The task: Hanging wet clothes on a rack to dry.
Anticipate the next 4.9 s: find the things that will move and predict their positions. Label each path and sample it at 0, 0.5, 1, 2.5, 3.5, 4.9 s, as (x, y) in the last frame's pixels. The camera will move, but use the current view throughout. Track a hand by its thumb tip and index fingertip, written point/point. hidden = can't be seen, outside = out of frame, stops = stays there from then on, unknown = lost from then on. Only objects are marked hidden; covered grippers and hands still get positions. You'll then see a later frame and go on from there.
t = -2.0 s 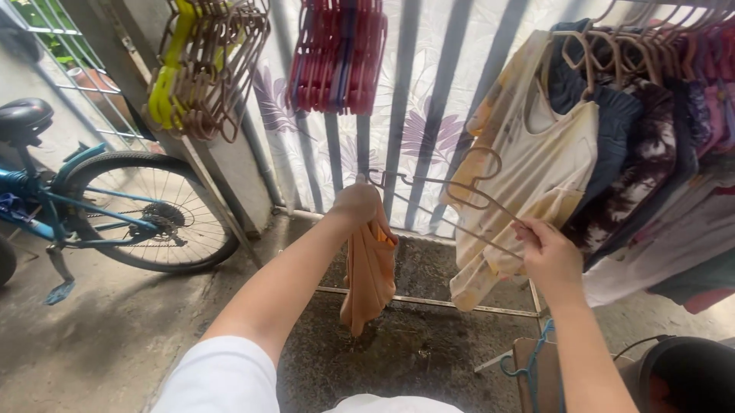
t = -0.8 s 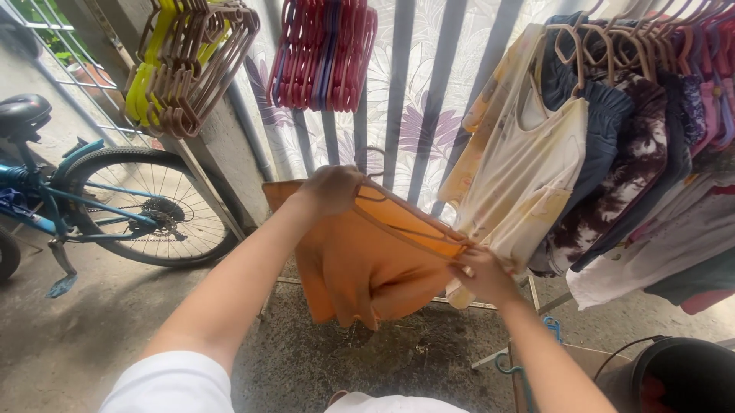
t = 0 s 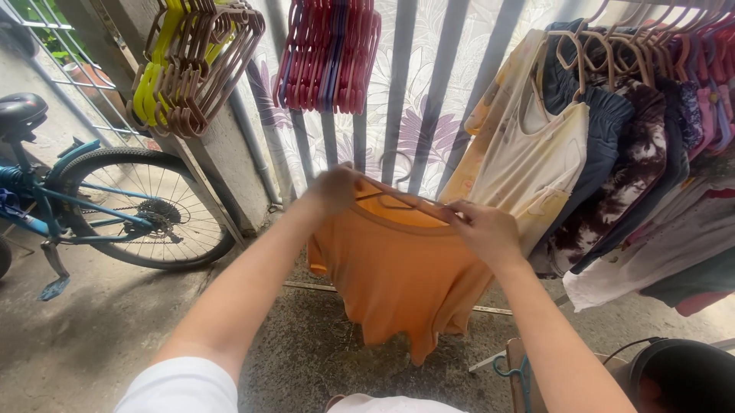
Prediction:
orange T-shirt: (396, 275) (435, 229) (482, 189) (509, 157) stops
brown plastic hanger: (393, 201) (470, 138) (549, 43) hidden hidden hidden
coral red shorts: hidden hidden hidden (666, 401) (643, 402) (595, 314)
left hand: (347, 188)/(360, 188) (402, 133)/(393, 122) (526, 47)/(533, 6) (610, 390)/(614, 386) outside (557, 269)/(564, 274)
right hand: (442, 215)/(444, 210) (513, 157)/(515, 166) (548, 82)/(545, 87) (584, 396)/(574, 389) (629, 409)/(623, 410) (574, 352)/(611, 330)

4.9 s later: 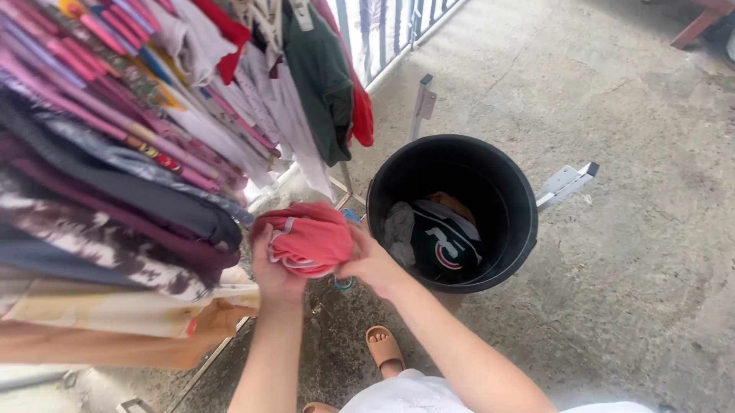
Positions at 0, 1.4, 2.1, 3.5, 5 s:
coral red shorts: (304, 239) (99, 374) (102, 357) outside (155, 362)
brown plastic hanger: hidden hidden hidden outside (183, 279)
left hand: (259, 227)/(278, 212) (135, 333)/(137, 335) (132, 312)/(145, 319) outside (31, 348)/(45, 344)
right hand: (337, 265)/(340, 217) outside outside/(93, 409) outside (175, 301)/(195, 292)

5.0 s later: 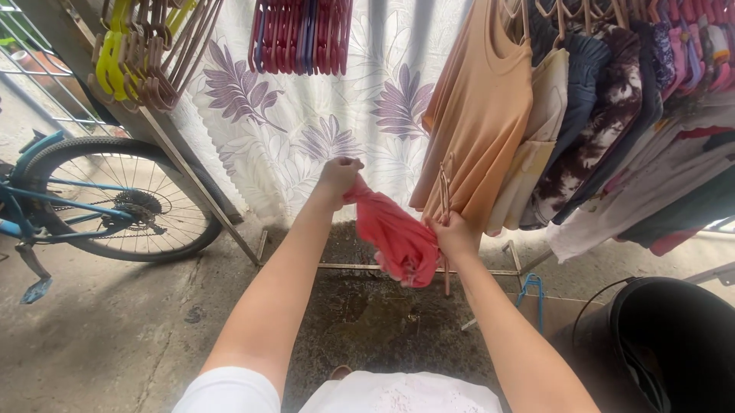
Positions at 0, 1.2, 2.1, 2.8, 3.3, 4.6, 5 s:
coral red shorts: (396, 235) (400, 237) (421, 232) (376, 244) (352, 217) (339, 250) (370, 274)
brown plastic hanger: (446, 212) (418, 172) (475, 144) (454, 185) (437, 201) (389, 232) (392, 216)
left hand: (361, 161)/(360, 165) (414, 213)/(413, 210) (350, 265)/(377, 250) (289, 191)/(290, 188) (326, 193)/(322, 156) (258, 204)/(260, 190) (308, 193)/(298, 201)
right hand: (426, 217)/(441, 226) (419, 227)/(426, 205) (461, 160)/(471, 155) (446, 216)/(456, 213) (439, 209)/(440, 222) (428, 243)/(421, 235) (439, 230)/(433, 224)

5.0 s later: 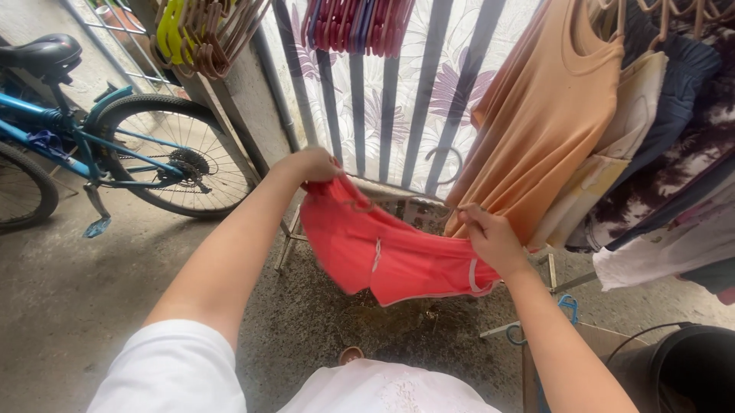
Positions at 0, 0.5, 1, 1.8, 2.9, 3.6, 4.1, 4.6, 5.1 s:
orange T-shirt: (540, 120) (540, 120) (540, 120) (540, 120) (497, 114) (449, 123) (501, 177) (528, 212) (528, 212)
brown plastic hanger: (618, 21) (618, 21) (618, 21) (618, 21) outside outside outside hidden hidden
coral red shorts: (390, 255) (419, 240) (400, 238) (421, 230) (590, 253) (580, 19) (679, 90) stops
brown plastic hanger: (419, 201) (440, 194) (418, 175) (420, 184) (600, 174) outside outside hidden hidden
cream and yellow shirt: (609, 149) (609, 149) (609, 149) (609, 149) hidden (460, 155) (558, 201) stops
left hand: (340, 169)/(329, 177) (365, 177)/(366, 170) (386, 179)/(394, 171) (389, 175)/(387, 181) (513, 41)/(523, 21) (514, 55)/(515, 34) (602, 71)/(589, 35) (644, 277)/(674, 277) (616, 381)/(622, 387)
right hand: (465, 219)/(460, 213) (481, 209)/(477, 203) (456, 240)/(458, 188) (473, 233)/(467, 225) (681, 274)/(691, 283) (634, 39)/(661, 16) (608, 106)/(653, 48) (645, 307)/(654, 299) outside

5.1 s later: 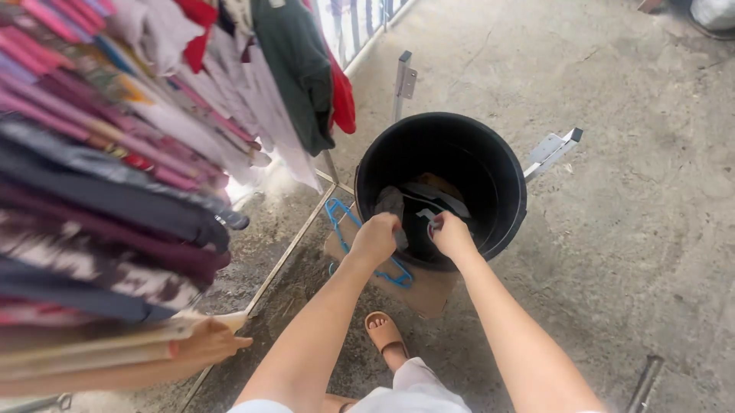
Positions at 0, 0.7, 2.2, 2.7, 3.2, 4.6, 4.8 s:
light grey garment: (390, 209) (391, 208) (255, 294) (182, 348) (103, 405) (4, 409) outside
left hand: (390, 230)/(397, 227) (392, 241)/(397, 244) (211, 325)/(237, 242) (126, 361)/(154, 327) (52, 408)/(85, 375) (33, 344)/(70, 323) (61, 334)/(92, 325)
right hand: (431, 227)/(435, 218) (400, 222)/(398, 223) (294, 245)/(258, 263) (217, 270)/(210, 285) (81, 298)/(19, 352) outside outside

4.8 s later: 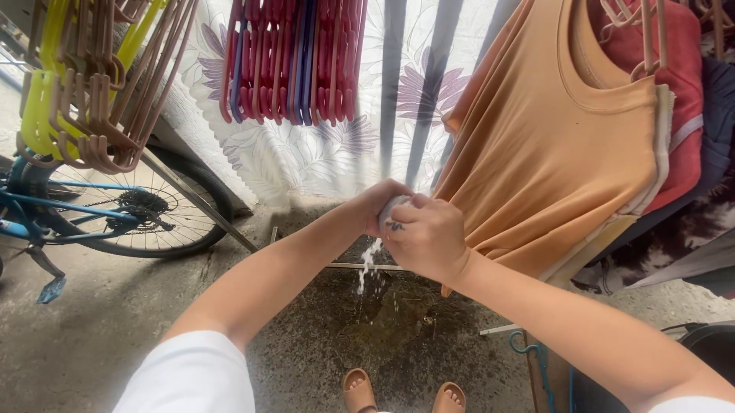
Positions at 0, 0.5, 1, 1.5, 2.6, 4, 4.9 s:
light grey garment: (393, 211) (393, 218) (362, 234) (283, 239) (329, 246) (397, 248) (407, 265)
brown plastic hanger: hidden hidden hidden (164, 17) (319, 172) (495, 144) (447, 161)
left hand: (414, 197)/(422, 209) (414, 207)/(410, 213) (376, 202)/(353, 205) (273, 194)/(260, 191) (313, 198)/(309, 194) (321, 234)/(329, 210) (402, 267)/(397, 232)
right hand: (387, 228)/(388, 235) (363, 264)/(364, 262) (371, 224)/(384, 215) (158, 49)/(176, 51) (328, 187)/(338, 189) (479, 183)/(498, 174) (450, 198)/(446, 174)

